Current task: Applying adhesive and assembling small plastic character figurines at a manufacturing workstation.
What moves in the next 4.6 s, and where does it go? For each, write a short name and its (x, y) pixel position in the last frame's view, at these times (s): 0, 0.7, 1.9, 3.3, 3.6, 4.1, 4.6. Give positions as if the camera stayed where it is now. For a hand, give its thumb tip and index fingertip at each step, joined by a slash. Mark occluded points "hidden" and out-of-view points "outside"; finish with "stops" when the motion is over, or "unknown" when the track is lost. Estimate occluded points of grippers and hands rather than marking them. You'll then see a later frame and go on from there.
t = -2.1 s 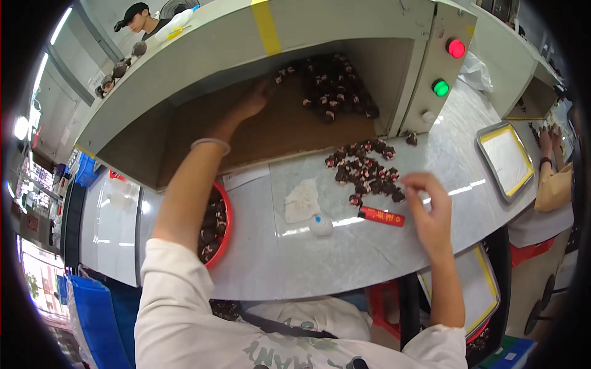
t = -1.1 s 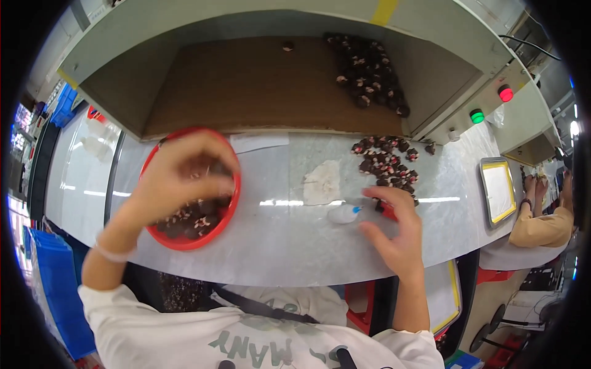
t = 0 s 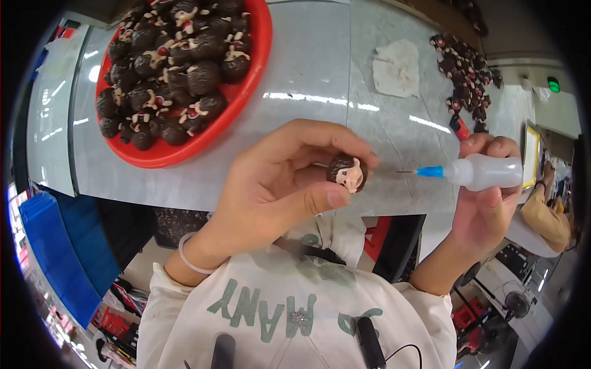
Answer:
clear glue bottle with blue nozzle: (480, 173) (463, 175) (490, 150) (417, 109) stops
brown figurine head with peach face: (347, 173) (353, 167) (359, 167) (351, 173) (358, 176) (354, 181) (350, 190)
brown figurine body with red bib: hidden hidden hidden (472, 157) (450, 177) (384, 187) (378, 189)
left hand: (359, 200)/(355, 142) (372, 213)/(358, 138) (374, 202)/(359, 142) (352, 201)/(366, 152) (370, 213)/(365, 150) (370, 225)/(359, 152) (359, 229)/(359, 166)
right hand: (492, 197)/(488, 140) (489, 200)/(471, 135) (491, 180)/(492, 133) (497, 154)/(474, 141) (455, 193)/(451, 152) (369, 215)/(407, 178) (357, 225)/(396, 185)

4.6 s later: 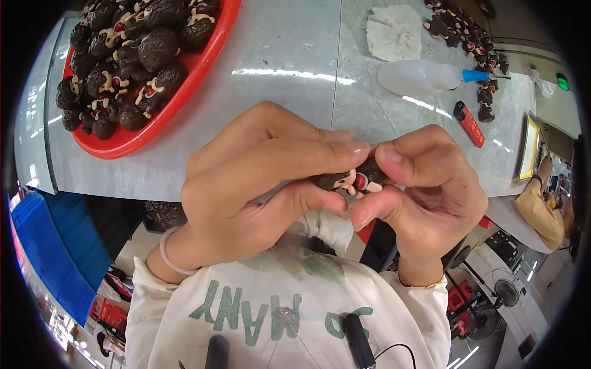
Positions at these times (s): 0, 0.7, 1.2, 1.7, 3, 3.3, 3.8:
brown figurine head with peach face: (334, 179) (351, 160) (346, 154) (352, 142) hidden hidden hidden
brown figurine body with red bib: (368, 177) (366, 174) (364, 163) (372, 167) hidden hidden hidden
left hand: (345, 226)/(346, 149) (358, 202)/(359, 123) (345, 186)/(353, 117) (329, 175)/(351, 107) (90, 32)/(86, 11) (98, 36)/(91, 9) (117, 45)/(121, 9)
right hand: (342, 221)/(391, 174) (386, 167)/(391, 151) (376, 175)/(376, 134) (346, 196)/(402, 151) (398, 149)/(402, 141) (396, 150)/(401, 140) (390, 152)/(393, 142)

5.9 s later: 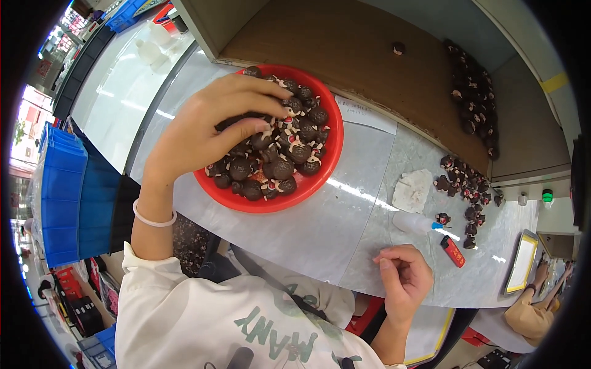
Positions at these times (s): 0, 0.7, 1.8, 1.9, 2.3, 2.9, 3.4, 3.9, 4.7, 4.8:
clear glue bottle with blue nozzle: (413, 223) (413, 223) (413, 223) (413, 223) (413, 223) (413, 223) (413, 223) (413, 223) (441, 280) (440, 281)
brown figurine head with peach face: (399, 48) (399, 48) (399, 48) (399, 48) (399, 48) (399, 48) (394, 50) (332, 208) (367, 259) (367, 261)
left hand: (262, 124)/(277, 108) (260, 152)/(276, 147) (318, 133)/(330, 114) (310, 129)/(319, 117) (292, 107)/(299, 85) (301, 110)/(300, 81) (391, 62)/(399, 58) (339, 177)/(347, 166) (367, 280)/(377, 241) (367, 282)/(378, 243)

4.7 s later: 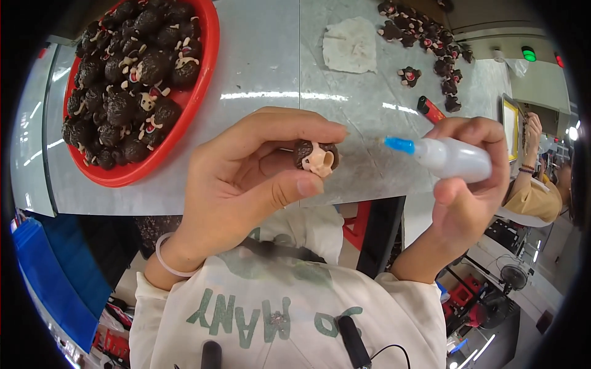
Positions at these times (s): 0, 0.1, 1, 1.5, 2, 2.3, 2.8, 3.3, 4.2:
clear glue bottle with blue nozzle: (451, 159) (452, 162) (444, 164) (427, 175) (396, 112) (365, 102) stops
brown figurine head with peach face: (317, 158) (317, 162) (317, 155) (316, 152) (318, 154) (321, 157) (322, 160) (323, 162) (321, 176)
brown figurine body with red bib: (409, 76) (409, 76) (409, 76) (409, 76) (409, 76) (409, 76) (433, 104) (423, 146) (351, 177)
left hand: (329, 194)/(322, 125) (332, 197)/(324, 128) (338, 192)/(324, 120) (336, 193)/(324, 123) (335, 180)/(321, 121) (324, 180)/(331, 128) (330, 190)/(333, 134) (335, 192)/(337, 135) (330, 211)/(327, 150)
right hand: (440, 189)/(452, 119) (462, 199)/(460, 118) (469, 197)/(456, 125) (430, 221)/(473, 133) (396, 126)/(422, 92) (419, 94)/(422, 73) (432, 106)/(438, 83) (424, 157)/(424, 129) (341, 192)/(368, 168)

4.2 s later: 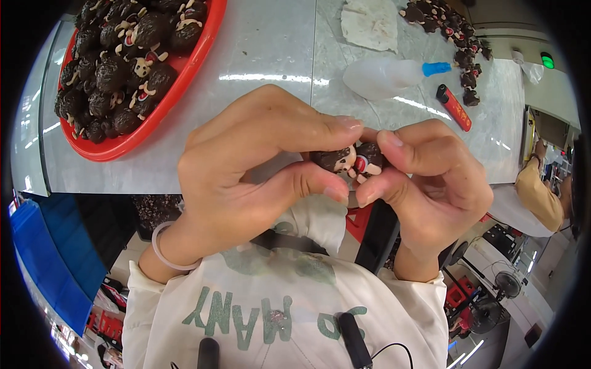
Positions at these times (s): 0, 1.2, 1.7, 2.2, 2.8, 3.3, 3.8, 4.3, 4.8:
brown figurine head with peach face: (333, 158) (349, 157) (350, 146) (347, 143) (346, 124) (334, 124) (324, 112) (324, 104) (341, 110)
brown figurine body with red bib: (368, 161) (361, 165) (362, 158) (360, 160) (342, 151) (314, 160) (302, 148) (300, 142) (330, 152)
left hand: (341, 199)/(342, 128) (334, 161)/(359, 117) (334, 158)/(351, 113) (316, 161)/(352, 108) (345, 181)/(354, 105) (350, 237)/(334, 87) (333, 238)/(314, 66) (337, 210)/(315, 60) (345, 253)/(339, 75)
right hand: (355, 178)/(387, 152) (377, 160)/(386, 139) (372, 168)/(378, 116) (343, 189)/(389, 142) (341, 172)/(385, 160) (385, 158)/(405, 149) (384, 152)/(386, 142) stops

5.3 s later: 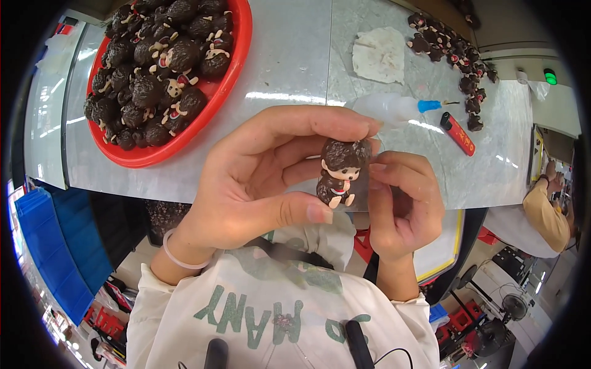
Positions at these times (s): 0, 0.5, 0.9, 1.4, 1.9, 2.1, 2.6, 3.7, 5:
brown figurine head with peach face: (345, 158) (356, 169) (352, 168) hidden hidden hidden hidden hidden hidden
left hand: (341, 245)/(343, 125) (353, 224)/(356, 139) (346, 215)/(355, 143) (211, 108)/(203, 47) (154, 41)/(160, 1) (140, 61)/(144, 28) (164, 97)/(162, 58) (167, 111)/(154, 57) (125, 62)/(103, 46)
right hand: (374, 180)/(383, 169) (362, 193)/(390, 168) (354, 194)/(389, 173) (373, 189)/(387, 172) (370, 178)/(375, 170) (371, 178)/(374, 172) (372, 177)/(372, 170) (371, 175)/(372, 166) (369, 176)/(368, 168)

